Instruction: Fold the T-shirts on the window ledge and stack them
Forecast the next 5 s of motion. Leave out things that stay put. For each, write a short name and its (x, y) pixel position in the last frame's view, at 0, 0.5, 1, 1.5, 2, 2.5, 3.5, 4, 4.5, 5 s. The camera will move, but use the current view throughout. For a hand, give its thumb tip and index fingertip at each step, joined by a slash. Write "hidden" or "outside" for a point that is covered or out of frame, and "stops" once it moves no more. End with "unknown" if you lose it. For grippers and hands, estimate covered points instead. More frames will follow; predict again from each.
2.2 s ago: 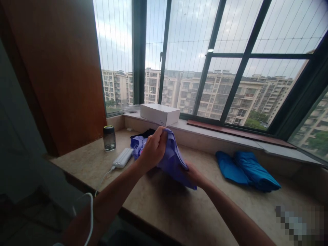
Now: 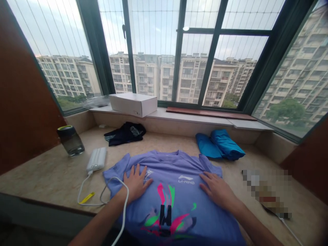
purple printed T-shirt: (167, 202) (170, 200) (172, 186) (168, 188) (169, 189) (169, 188) (167, 187) (166, 186) stops
left hand: (151, 178)/(146, 166) (170, 172)/(165, 161) (165, 152)/(164, 147) (146, 152)/(144, 147) (144, 152)/(141, 153) (140, 151)/(138, 153) (154, 149)/(157, 143) (152, 151)/(152, 150) (152, 145)/(152, 140) (149, 144)/(149, 142)
right hand: (201, 180)/(200, 173) (219, 166)/(221, 166) (210, 143)/(210, 144) (188, 164)/(189, 157) (197, 154)/(196, 151) (205, 146)/(205, 146) (187, 161)/(187, 154) (187, 162)/(188, 157) (201, 152)/(203, 148) (199, 148)/(199, 144)

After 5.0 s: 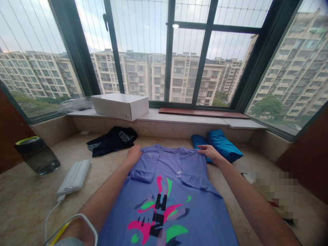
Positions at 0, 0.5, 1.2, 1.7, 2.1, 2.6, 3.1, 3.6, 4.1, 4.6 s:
purple printed T-shirt: (163, 198) (164, 199) (165, 187) (166, 205) (166, 202) (168, 185) (165, 199) (149, 184) (166, 204) (168, 209)
left hand: (141, 152)/(141, 149) (139, 152)/(140, 152) (139, 143)/(138, 142) (141, 160)/(144, 155) (141, 153)/(142, 153) (129, 173)/(137, 172) (113, 217)/(126, 202) (122, 238)/(134, 207) outside unknown
right hand: (197, 153)/(196, 148) (198, 160)/(197, 158) (205, 149)/(205, 148) (201, 165)/(198, 162) (201, 158)/(200, 158) (212, 179)/(205, 177) (214, 232)/(204, 216) (182, 174)/(176, 169) outside unknown

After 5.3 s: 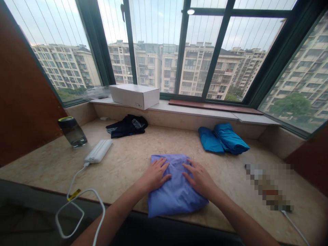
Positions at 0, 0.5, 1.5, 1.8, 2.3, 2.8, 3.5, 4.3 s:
purple printed T-shirt: (175, 186) (176, 182) (179, 183) (184, 180) (186, 170) (203, 169) (207, 132) (214, 134)
left hand: (171, 175)/(170, 164) (172, 227)/(180, 197) (160, 169)/(159, 160) (173, 189)/(175, 175) (181, 185)/(181, 183) (199, 163)/(197, 163) (186, 155)/(185, 166) (143, 132)/(141, 126)
right hand: (184, 172)/(182, 164) (190, 162)/(186, 155) (196, 175)/(196, 181) (194, 178)/(192, 171) (192, 174)/(188, 165) (206, 158)/(196, 156) (208, 132)/(211, 127) (196, 164)/(194, 155)

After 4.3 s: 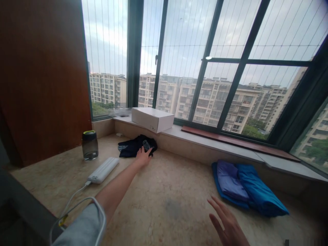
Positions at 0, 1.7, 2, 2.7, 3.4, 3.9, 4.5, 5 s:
navy T-shirt with patterned shoulders: (137, 146) (200, 212) (192, 222) (155, 194) (166, 231) (171, 232) (167, 233) (167, 234)
left hand: (152, 157)/(152, 150) (152, 142)/(151, 139) (151, 155)/(152, 153) (148, 193)/(142, 187) (150, 220)/(155, 211) (167, 179)/(168, 171) (149, 175)/(146, 172) (146, 166)/(146, 165)

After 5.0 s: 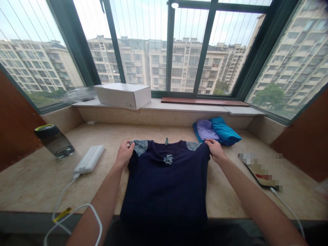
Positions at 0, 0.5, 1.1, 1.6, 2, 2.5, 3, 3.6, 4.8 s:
navy T-shirt with patterned shoulders: (167, 181) (166, 181) (166, 181) (165, 175) (167, 173) (172, 180) (170, 184) (170, 176) (171, 169)
left hand: (134, 143)/(134, 142) (149, 145)/(149, 137) (156, 152)/(154, 148) (147, 130)/(147, 127) (160, 122)/(157, 122) (156, 139)/(157, 137) (156, 145)/(158, 144) (151, 138)/(153, 136) (149, 130)/(151, 130)
right hand: (203, 140)/(202, 140) (185, 151)/(184, 142) (187, 146)/(185, 145) (189, 129)/(187, 128) (191, 124)/(193, 123) (197, 144)/(194, 142) (191, 147)/(188, 146) (191, 137)/(190, 136) (199, 129)/(197, 127)

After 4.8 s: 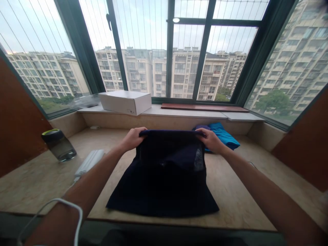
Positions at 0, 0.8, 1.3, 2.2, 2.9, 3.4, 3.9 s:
navy T-shirt with patterned shoulders: (167, 174) (169, 178) (171, 170) (171, 178) (174, 171) (175, 179) (179, 193)
left hand: (146, 135)/(149, 135) (141, 158)/(148, 154) unknown
right hand: (195, 135)/(193, 133) (202, 159)/(199, 157) (199, 144)/(195, 141) (193, 176)/(187, 164) (183, 173)/(178, 162) (184, 218)/(173, 203) (195, 221)/(187, 212)

